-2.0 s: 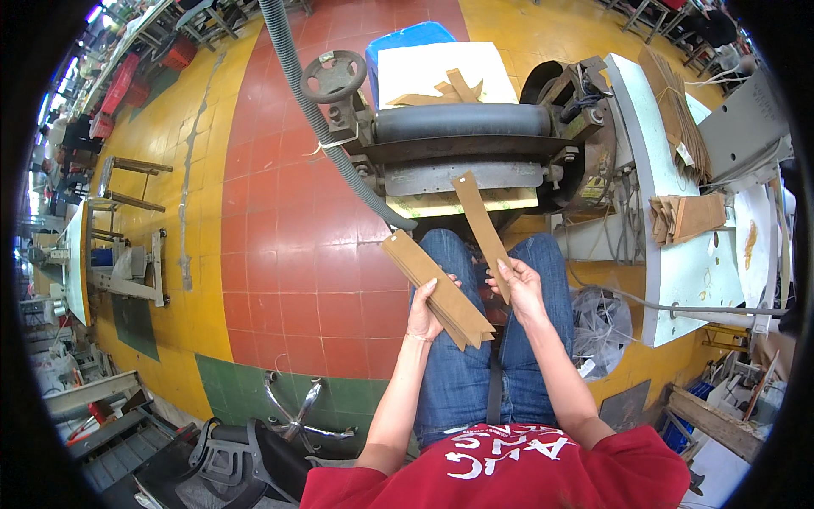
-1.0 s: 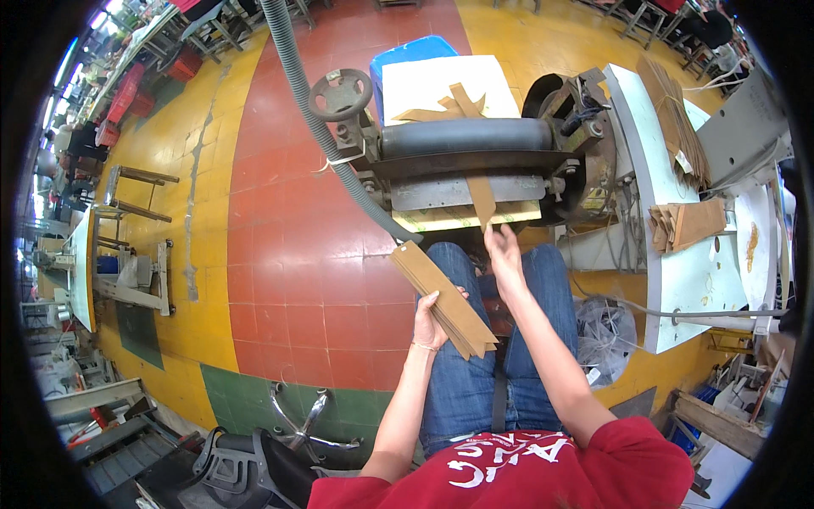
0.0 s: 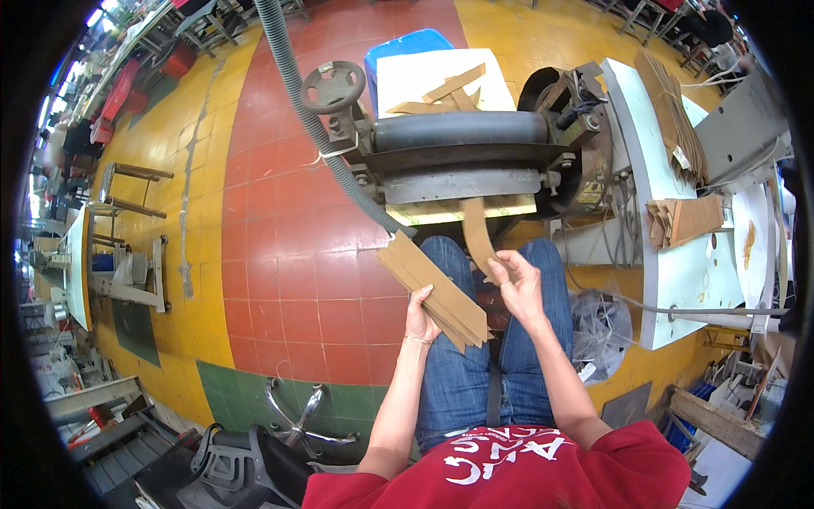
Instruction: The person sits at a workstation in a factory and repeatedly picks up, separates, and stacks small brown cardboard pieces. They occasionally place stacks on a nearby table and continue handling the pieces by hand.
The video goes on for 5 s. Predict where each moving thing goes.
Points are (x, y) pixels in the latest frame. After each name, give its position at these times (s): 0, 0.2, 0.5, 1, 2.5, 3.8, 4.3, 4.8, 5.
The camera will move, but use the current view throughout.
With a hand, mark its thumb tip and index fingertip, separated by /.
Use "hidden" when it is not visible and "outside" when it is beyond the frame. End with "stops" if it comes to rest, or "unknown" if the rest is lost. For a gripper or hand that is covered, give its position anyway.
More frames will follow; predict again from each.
brown cardboard strip: (477, 237) (497, 233) (498, 217) (484, 191) hidden hidden hidden hidden hidden
brown cardboard strip: hidden hidden hidden hidden (438, 253) (496, 90) hidden hidden hidden
brown cardboard strip: hidden hidden hidden hidden hidden (462, 239) (489, 198) hidden hidden
right hand: (492, 264)/(494, 260) (509, 259)/(510, 253) (512, 251)/(508, 251) (479, 220)/(497, 214) (480, 287)/(481, 278) (495, 271)/(497, 264) (511, 203)/(516, 201) (525, 219)/(522, 203) (484, 5)/outside

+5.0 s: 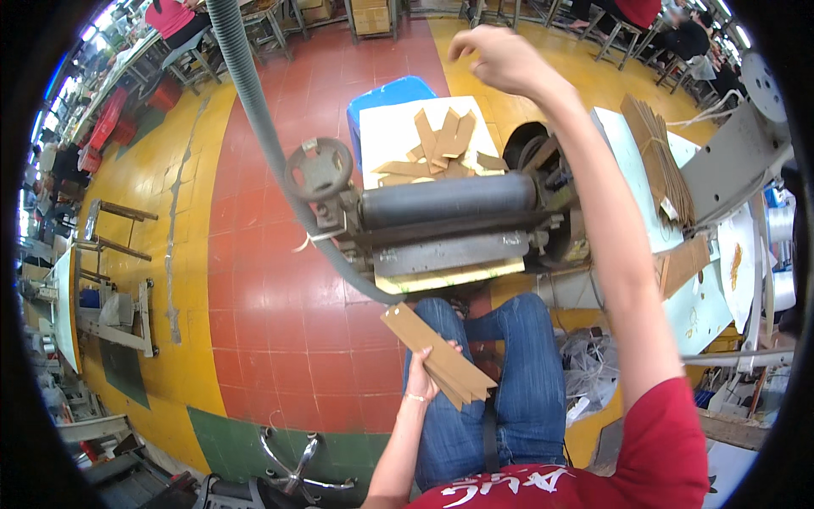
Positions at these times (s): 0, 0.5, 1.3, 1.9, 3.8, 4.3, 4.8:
brown cardboard strip: hidden hidden hidden hidden hidden (438, 346) (459, 288)
left hand: (427, 347)/(440, 336) (438, 355)/(450, 345) (440, 345)/(447, 336) (423, 342)/(433, 333) (408, 345)/(433, 330) (435, 342)/(437, 329) (413, 337)/(433, 329)
right hand: (474, 63)/(451, 56) (475, 145)/(475, 141) (414, 132)/(425, 119) (476, 344)/(475, 334) (473, 293)/(473, 281) (464, 367)/(472, 355) (479, 314)/(476, 314)

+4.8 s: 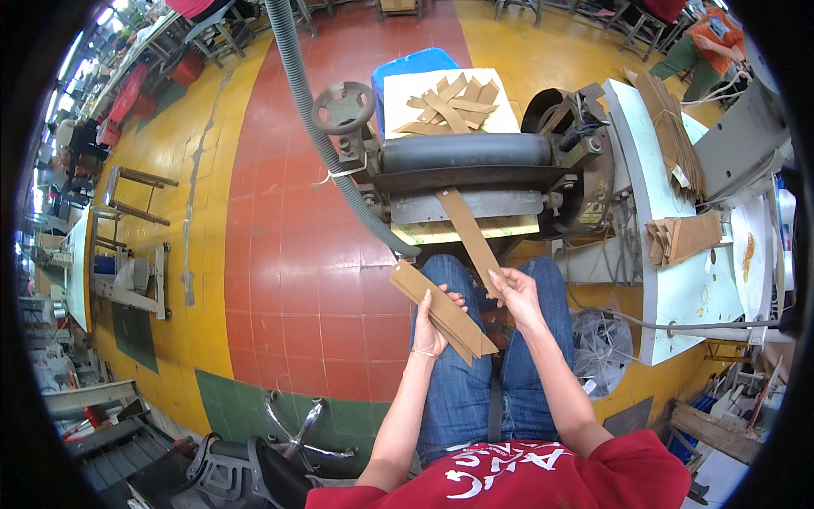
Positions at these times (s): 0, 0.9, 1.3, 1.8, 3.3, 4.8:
brown cardboard strip: (473, 242) (446, 110) (446, 110) hidden hidden hidden
brown cardboard strip: hidden (446, 267) (480, 247) hidden hidden hidden
brown cardboard strip: hidden hidden hidden (458, 299) (449, 94) hidden
brown cardboard strip: hidden hidden hidden hidden (474, 237) (450, 100)
left hand: (424, 291)/(445, 286) (433, 292)/(446, 287) (424, 292)/(448, 287) (441, 294)/(450, 289) (422, 291)/(446, 286) (419, 293)/(446, 285)
right hand: (492, 272)/(489, 273) (477, 293)/(481, 282) (489, 264)/(488, 263) (471, 324)/(475, 318) (494, 269)/(496, 264) (490, 231)/(485, 227)

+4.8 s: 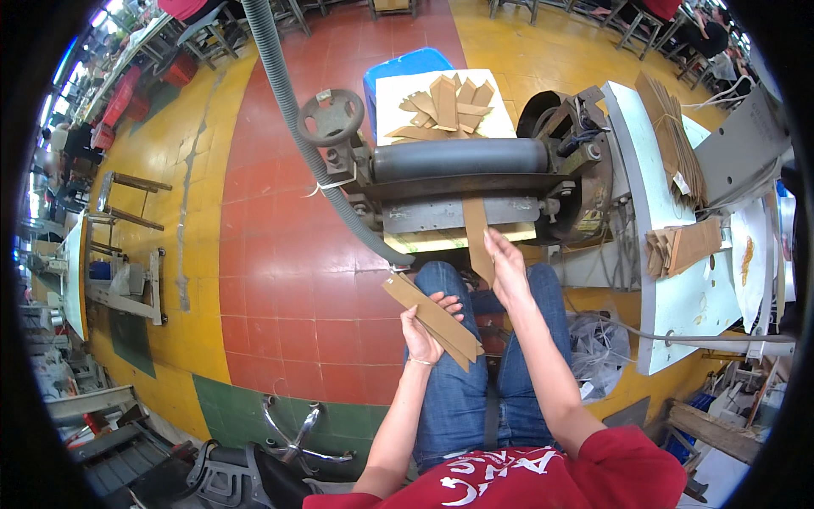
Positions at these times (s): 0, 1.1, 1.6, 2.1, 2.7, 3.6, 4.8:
brown cardboard strip: (478, 238) (448, 106) hidden hidden hidden hidden hidden
brown cardboard strip: hidden (477, 255) (462, 179) (444, 108) hidden hidden hidden
brown cardboard strip: hidden hidden (443, 299) (484, 257) hidden hidden hidden
brown cardboard strip: hidden hidden hidden hidden (451, 302) (482, 204) hidden
left hand: (414, 302)/(441, 294) (408, 300)/(442, 291) (432, 298)/(447, 292) (412, 296)/(445, 290) (436, 298)/(449, 291) (404, 295)/(442, 283) (407, 295)/(444, 283)
right hand: (485, 238)/(481, 234) (490, 278)/(486, 276) (480, 326)/(484, 318) (497, 295)/(491, 299) (478, 328)/(481, 320) (497, 275)/(492, 271) (492, 259)/(491, 252)

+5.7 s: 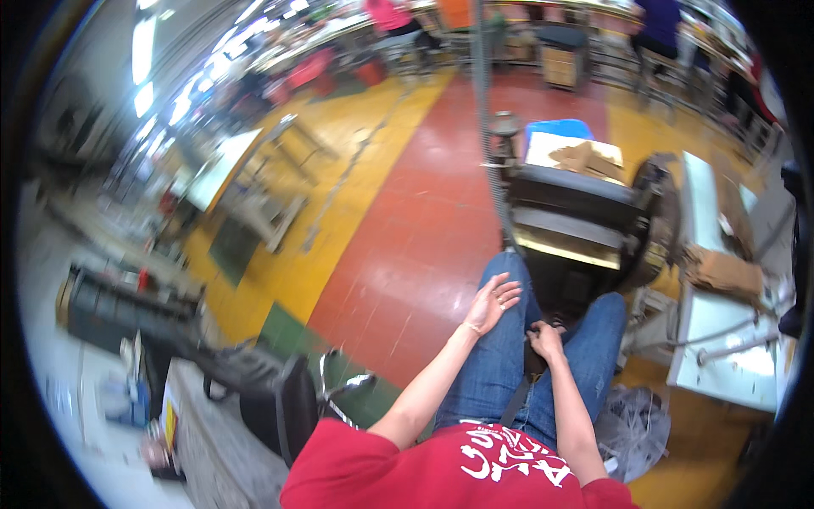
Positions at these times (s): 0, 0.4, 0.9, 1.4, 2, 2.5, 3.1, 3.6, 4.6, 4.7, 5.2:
left hand: (491, 277)/(507, 275) (479, 294)/(483, 287) (216, 135)/(219, 100) unknown
right hand: (530, 332)/(532, 327) (524, 331)/(528, 322) (525, 355)/(534, 349) (459, 296)/(467, 294) (413, 222)/(418, 226) (458, 177)/(461, 182) (466, 121)/(467, 126) (544, 175)/(544, 188) (558, 170)/(551, 185) (563, 172)/(556, 190) (581, 174)/(573, 197)

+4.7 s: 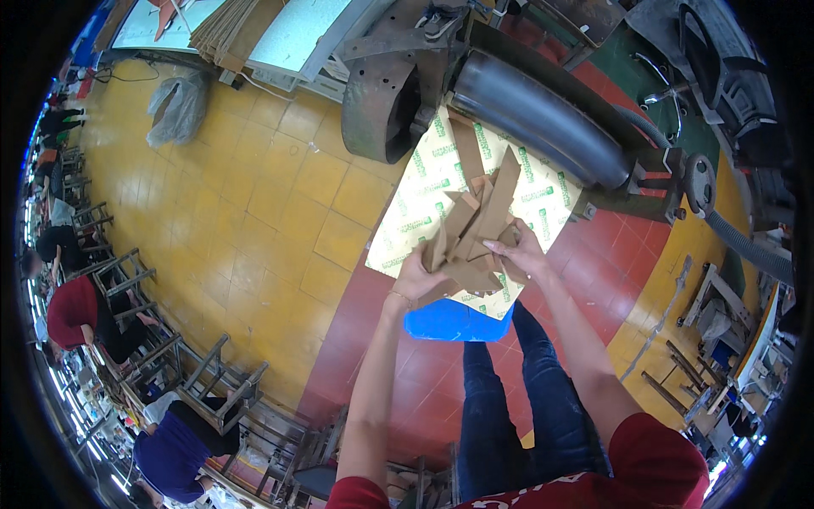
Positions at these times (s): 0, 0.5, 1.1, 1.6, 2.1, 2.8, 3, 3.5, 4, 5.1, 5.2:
loose bundle of brown cardboard strips: (471, 237) (450, 238) (447, 250) (451, 214) (530, 187) (566, 294) (564, 294) (567, 301) (561, 339) (773, 341) (774, 336)
small bunch of brown cardboard strips: hidden hidden hidden hidden hidden (471, 240) (473, 241) (437, 204) (489, 243) hidden hidden
left hand: (449, 270)/(438, 250) (437, 248)/(424, 235) (443, 269)/(432, 248) (415, 232)/(428, 219) (441, 249)/(433, 236) (481, 256)/(476, 236) (482, 259)/(476, 236) (441, 221)/(414, 187) (502, 263)/(493, 253) (765, 339)/(757, 322) (768, 330)/(759, 315)
right hand: (489, 241)/(498, 223) (459, 229)/(476, 204) (454, 256)/(453, 221) (466, 221)/(452, 183) (568, 223)/(550, 164) (583, 314)/(577, 285) (582, 314)/(575, 285) (584, 327)/(578, 299) (581, 358)/(571, 329) (766, 325)/(765, 303) (768, 316)/(767, 295)

